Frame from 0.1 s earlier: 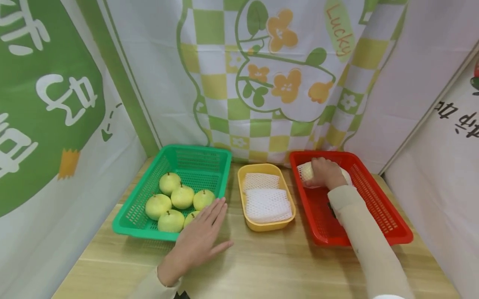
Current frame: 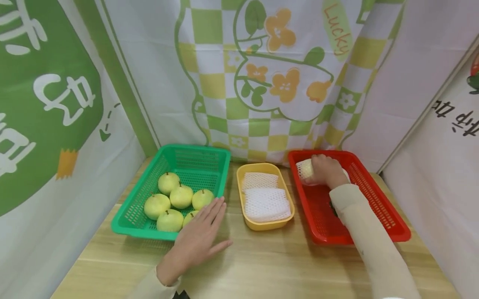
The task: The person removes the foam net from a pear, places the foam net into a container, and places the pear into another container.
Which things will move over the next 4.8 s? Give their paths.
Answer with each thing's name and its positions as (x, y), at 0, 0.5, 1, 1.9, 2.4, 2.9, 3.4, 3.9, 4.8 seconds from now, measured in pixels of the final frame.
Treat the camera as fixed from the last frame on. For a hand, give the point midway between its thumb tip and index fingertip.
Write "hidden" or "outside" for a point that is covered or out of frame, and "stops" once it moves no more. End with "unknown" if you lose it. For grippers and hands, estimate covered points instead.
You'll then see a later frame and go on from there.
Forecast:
yellow-green pear: (308, 169) (311, 167) (291, 200) (263, 246) (264, 241) (267, 241) (267, 244) (262, 250) (250, 259)
white foam net: (306, 171) (308, 168) (288, 202) (259, 247) (265, 242) (268, 242) (270, 244) (269, 250) (264, 257)
left hand: (222, 220) (223, 220) (223, 219) (223, 219) (235, 247) (245, 236) (256, 238) (254, 246) (246, 255)
right hand: (300, 173) (305, 170) (286, 203) (258, 247) (264, 240) (268, 241) (264, 242) (268, 249) (255, 254)

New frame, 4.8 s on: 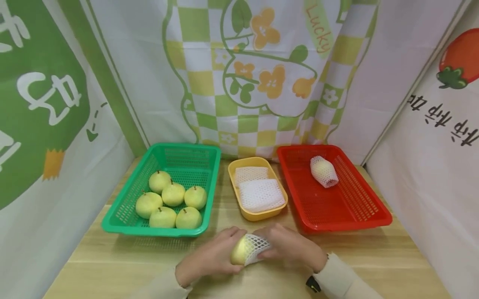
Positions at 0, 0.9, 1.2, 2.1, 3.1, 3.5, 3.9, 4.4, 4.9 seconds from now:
white foam net: (255, 248) (283, 205) (270, 178) (249, 172) (250, 169) (246, 171) (243, 176) (252, 173) (252, 173)
right hand: (247, 247) (274, 203) (263, 177) (243, 173) (240, 159) (242, 169) (236, 177) (257, 161) (281, 196)

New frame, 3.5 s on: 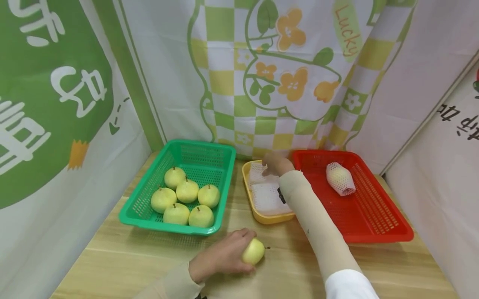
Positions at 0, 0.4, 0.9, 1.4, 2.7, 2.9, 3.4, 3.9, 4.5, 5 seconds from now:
yellow-green pear: (253, 252) (253, 252) (252, 251) (247, 249) (213, 188) (203, 164) (190, 147) (186, 154) (185, 160) (185, 162)
left hand: (248, 251) (248, 251) (248, 250) (244, 247) (216, 186) (206, 163) (190, 142) (184, 151) (183, 159) (183, 159)
right hand: (256, 171) (250, 178) (273, 164) (296, 200) unknown

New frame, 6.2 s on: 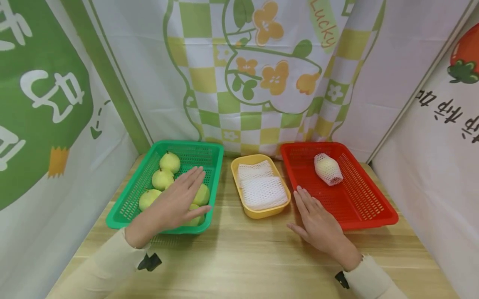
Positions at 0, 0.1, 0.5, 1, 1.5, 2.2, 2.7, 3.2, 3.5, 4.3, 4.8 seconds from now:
yellow-green pear: (327, 168) (327, 168) (327, 168) (327, 168) (327, 168) (323, 167) (322, 165) (318, 154) (309, 163) (265, 243) (266, 244)
white foam net: (328, 169) (328, 169) (328, 169) (328, 169) (328, 169) (322, 167) (320, 165) (315, 154) (305, 163) (262, 243) (264, 244)
left hand: (201, 189) (206, 196) (215, 206) unknown

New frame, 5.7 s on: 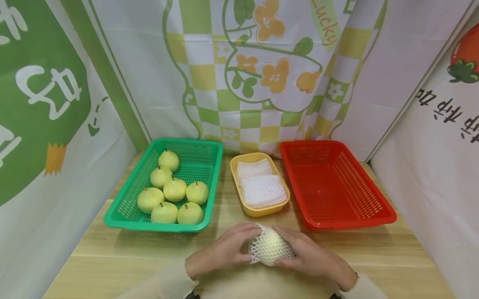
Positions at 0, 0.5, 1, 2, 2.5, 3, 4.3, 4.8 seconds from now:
yellow-green pear: (271, 246) (271, 244) (260, 246) (235, 247) (242, 253) (235, 253) stops
white foam net: (269, 246) (271, 244) (265, 245) (259, 250) (255, 256) (264, 255) (245, 157) (248, 171)
left hand: (252, 241) (263, 241) (250, 243) (234, 246) (240, 251) (232, 251) (229, 252) (229, 253)
right hand: (265, 240) (262, 236) (264, 244) (265, 244) (251, 256) (268, 251) (247, 157) (249, 169)

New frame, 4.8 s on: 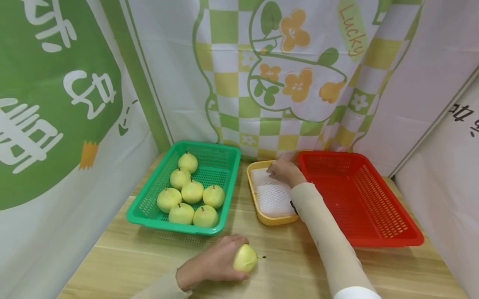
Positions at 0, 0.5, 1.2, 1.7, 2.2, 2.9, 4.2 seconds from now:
yellow-green pear: (245, 259) (244, 259) (243, 258) (239, 261) (240, 242) (212, 155) (204, 172)
left hand: (242, 258) (242, 258) (238, 257) (235, 260) (240, 240) (213, 155) (203, 167)
right hand: (265, 175) (260, 182) (288, 178) (307, 217) stops

